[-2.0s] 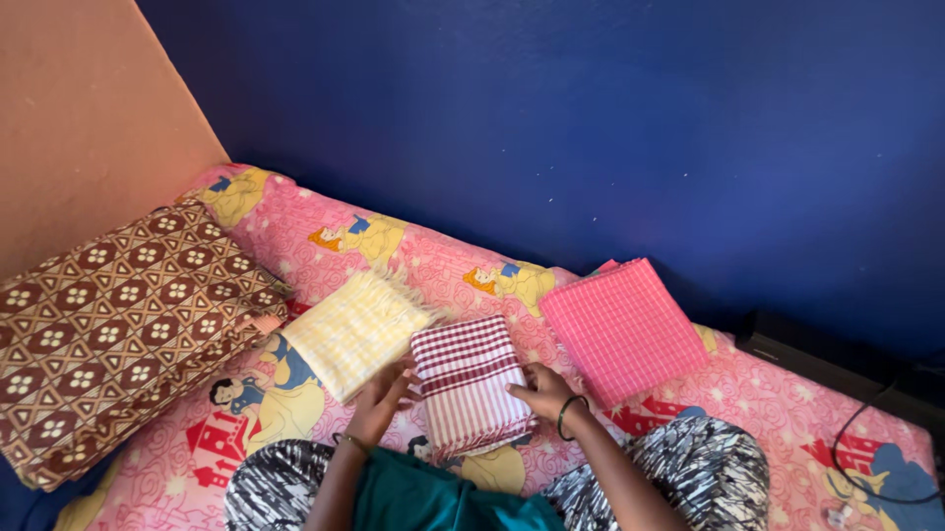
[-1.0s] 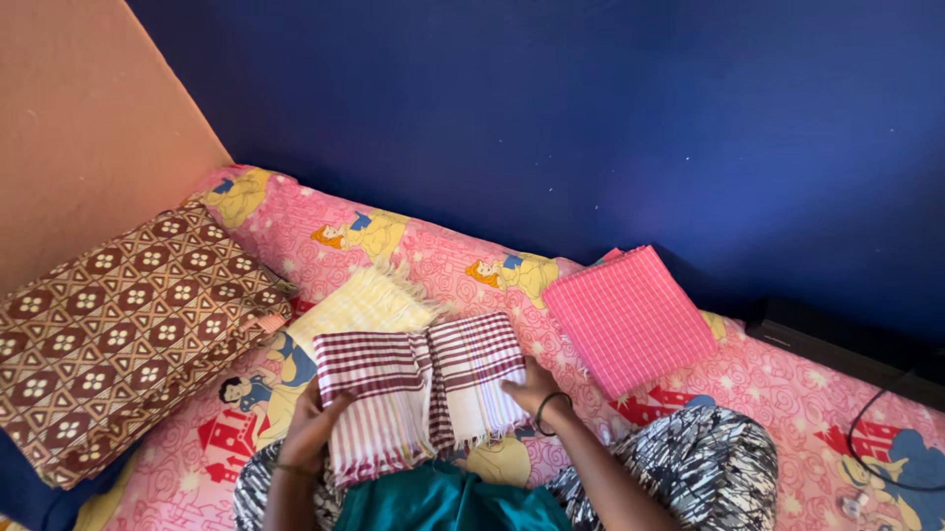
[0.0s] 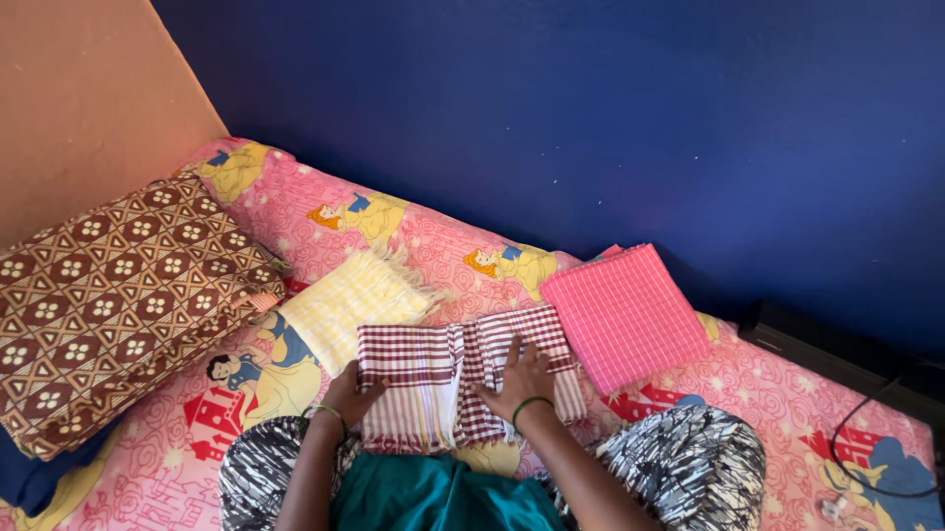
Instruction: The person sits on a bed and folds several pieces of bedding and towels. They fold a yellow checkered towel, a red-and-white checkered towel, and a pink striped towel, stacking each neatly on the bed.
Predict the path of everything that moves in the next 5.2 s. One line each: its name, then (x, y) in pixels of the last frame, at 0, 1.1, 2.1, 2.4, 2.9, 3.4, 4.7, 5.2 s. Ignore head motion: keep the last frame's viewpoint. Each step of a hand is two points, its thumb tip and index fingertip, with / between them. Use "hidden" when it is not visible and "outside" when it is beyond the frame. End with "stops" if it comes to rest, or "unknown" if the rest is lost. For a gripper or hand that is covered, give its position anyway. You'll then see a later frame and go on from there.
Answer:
left hand: (387, 383)/(369, 369) (389, 379)/(370, 368) (483, 429)/(479, 393) (491, 439)/(493, 415) (505, 470)/(503, 433) (452, 409)/(447, 394) (466, 425)/(435, 335) (470, 425)/(431, 332)
right hand: (479, 389)/(524, 338) (556, 341)/(560, 322) (499, 384)/(503, 359) (496, 375)/(494, 364) (479, 400)/(474, 401) (481, 409)/(477, 413) (448, 319)/(461, 325) (469, 314)/(475, 316)

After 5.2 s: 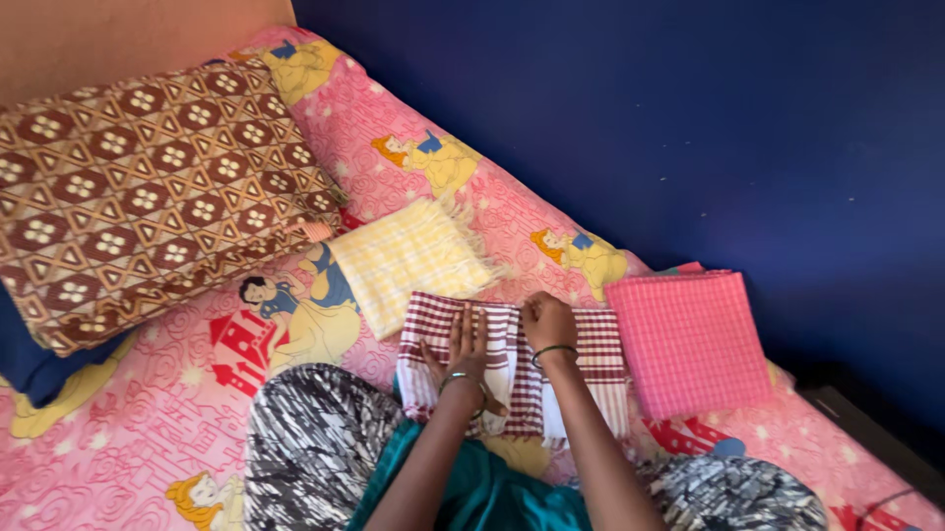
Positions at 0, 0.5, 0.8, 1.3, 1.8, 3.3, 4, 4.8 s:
red-and-white checkered towel: (512, 369) (513, 367) (516, 373) (511, 370) (502, 368) (509, 369) (510, 349) (510, 352)
left hand: (504, 420)/(480, 312) (502, 423)/(479, 313) (510, 421)/(487, 325) (503, 365)/(505, 352) (525, 310)/(515, 311) (435, 351)/(421, 322) (493, 375)/(482, 358) (491, 379)/(501, 352)
right hand: (525, 302)/(529, 304) (505, 373)/(498, 352) (545, 404)/(538, 388) (541, 380)/(545, 363) (530, 401)/(517, 363) (588, 359)/(601, 346) (593, 362)/(612, 356) (586, 368)/(613, 353)

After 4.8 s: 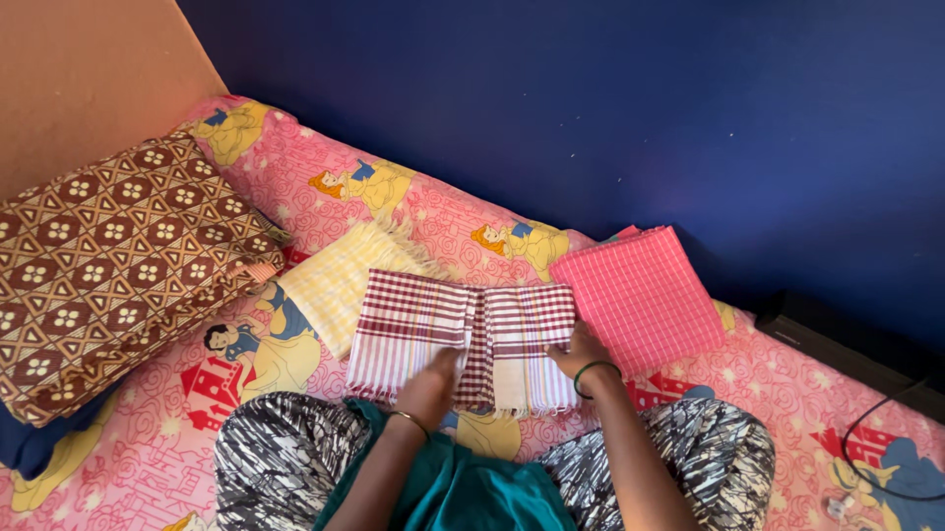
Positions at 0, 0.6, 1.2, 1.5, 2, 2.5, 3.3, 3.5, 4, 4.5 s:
red-and-white checkered towel: (467, 345) (469, 341) (514, 333) (518, 332) (499, 344) (496, 350) (498, 356) (497, 356) (500, 356) (495, 333)
left hand: (445, 373)/(452, 346) (388, 343)/(370, 333) (558, 371)/(544, 316) (576, 391)/(554, 334) (513, 379)/(495, 340) (441, 359)/(443, 355) (466, 365)/(448, 355) (474, 373)/(449, 352) (465, 366)/(459, 356) (465, 363)/(462, 336)
right hand: (546, 348)/(574, 329) (541, 325)/(541, 326) (562, 311)/(540, 315) (544, 314)/(536, 312) (532, 337)/(550, 316) (534, 338)/(544, 337) (537, 352)/(546, 353) (538, 352)/(550, 356) (526, 345)/(549, 349) (532, 330)/(524, 321)

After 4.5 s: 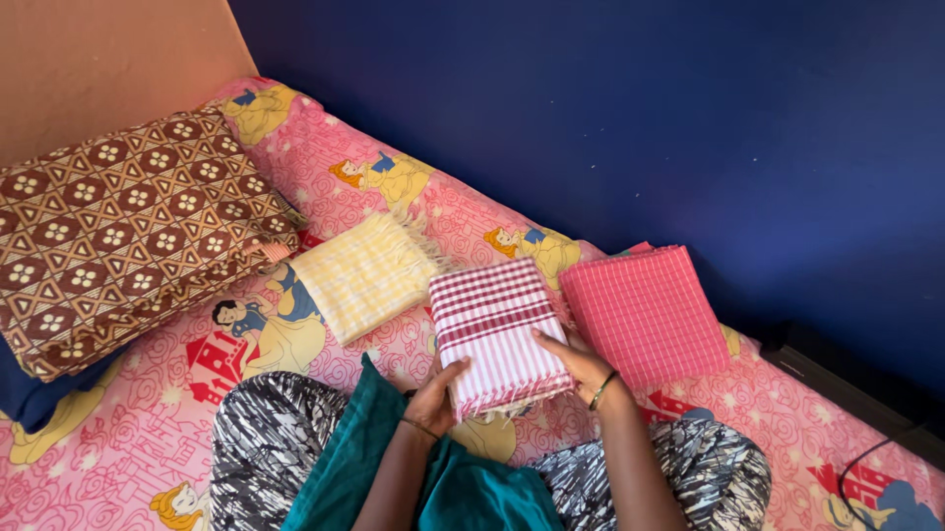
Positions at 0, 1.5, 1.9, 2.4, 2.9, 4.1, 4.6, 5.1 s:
red-and-white checkered towel: (499, 336) (397, 266) (376, 270) (385, 262) (370, 276) stops
left hand: (468, 363)/(466, 336) (332, 334)/(345, 324) (334, 332)/(353, 333) (340, 331)/(358, 326) (341, 328)/(357, 324) (363, 313)/(345, 305) (365, 320)/(323, 309) (368, 326)/(329, 298)
right hand: (536, 336)/(529, 327) (404, 292)/(399, 292) (374, 300)/(370, 297) (406, 267)/(402, 262) (415, 308)/(394, 289) (418, 304)/(405, 281) (320, 296)/(309, 268) (376, 246)/(391, 211)

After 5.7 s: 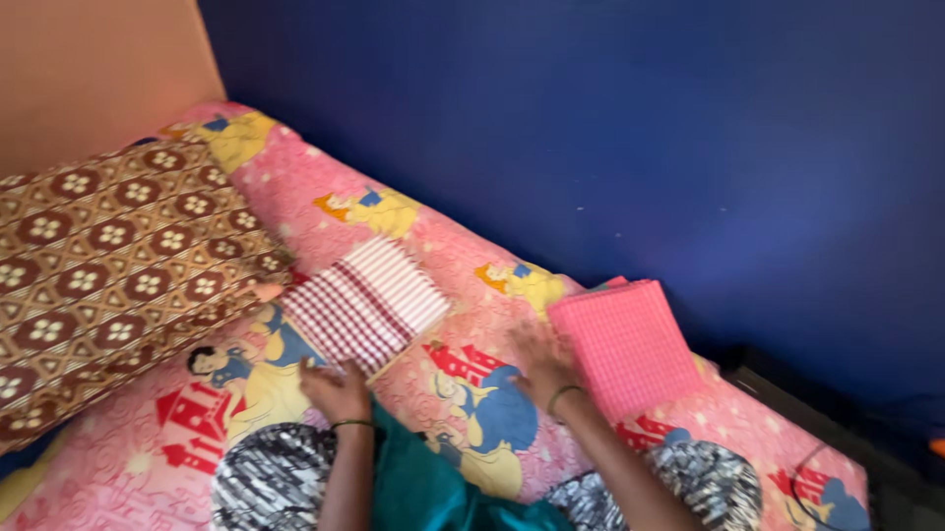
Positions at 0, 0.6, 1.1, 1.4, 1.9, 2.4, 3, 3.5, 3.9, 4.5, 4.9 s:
pink striped towel: (626, 348) (637, 332) (576, 367) (577, 365) (551, 370) (593, 351) (632, 342) (639, 337) (639, 338) (606, 331) (501, 378)
white fringed towel: hidden hidden hidden hidden hidden (698, 320) hidden hidden hidden (734, 356) (734, 356)
left hand: (346, 362)/(301, 355) (366, 373)/(338, 345) (438, 382)/(442, 378) (440, 390)/(443, 383) (438, 393)/(442, 383) (435, 396)/(439, 383) (427, 392)/(428, 379) (429, 393)/(429, 378) (428, 396)/(427, 381) (423, 375)/(433, 378) (433, 391)/(425, 372)
right hand: (513, 379)/(513, 329) (598, 354)/(607, 320) (528, 393)/(539, 356) (520, 395)/(531, 357) (591, 343)/(588, 346) (623, 337)/(621, 330) (630, 379)/(657, 351) (617, 376)/(627, 346) (624, 366)/(631, 340) (604, 364)/(603, 349) (542, 402)/(552, 380)

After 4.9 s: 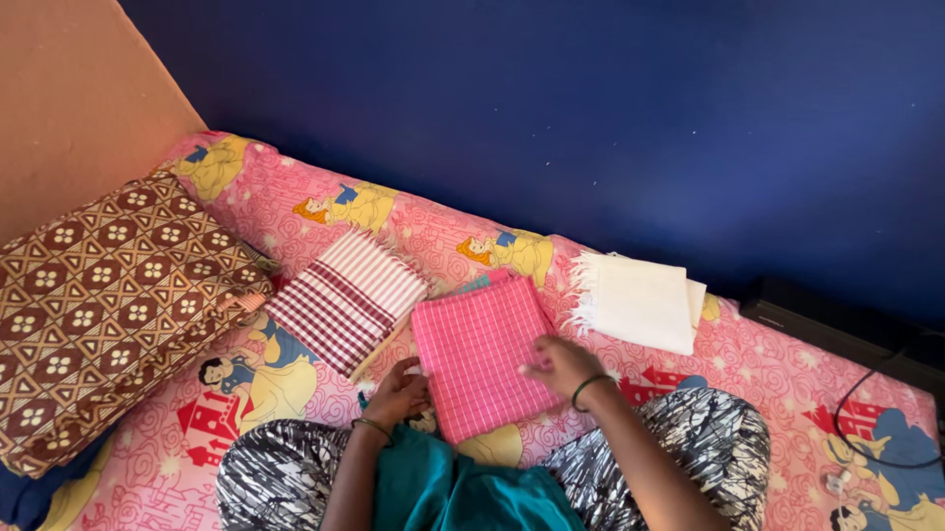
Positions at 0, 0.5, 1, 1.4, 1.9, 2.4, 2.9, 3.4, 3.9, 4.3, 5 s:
pink striped towel: (487, 357) (491, 363) (512, 369) (499, 368) (498, 363) (488, 363) (445, 359) (441, 371) (499, 348) stops
left hand: (425, 378)/(420, 362) (438, 393)/(434, 358) (466, 385)/(460, 350) (445, 378)/(418, 347) (487, 387)/(435, 342) (518, 421)/(504, 364) (364, 379)/(351, 370) (356, 361)/(350, 338) (394, 372)/(392, 371) (376, 347)/(384, 347) (381, 358)/(373, 361)
right hand: (521, 376)/(535, 352) (533, 370)/(542, 364) (546, 356)/(567, 334) (543, 353)/(565, 340) (545, 353)/(569, 324) (526, 348)/(527, 341) (537, 341)/(554, 334) (524, 346)/(540, 338) (611, 321)/(643, 308) (627, 299)/(639, 299) (606, 300)/(626, 293)

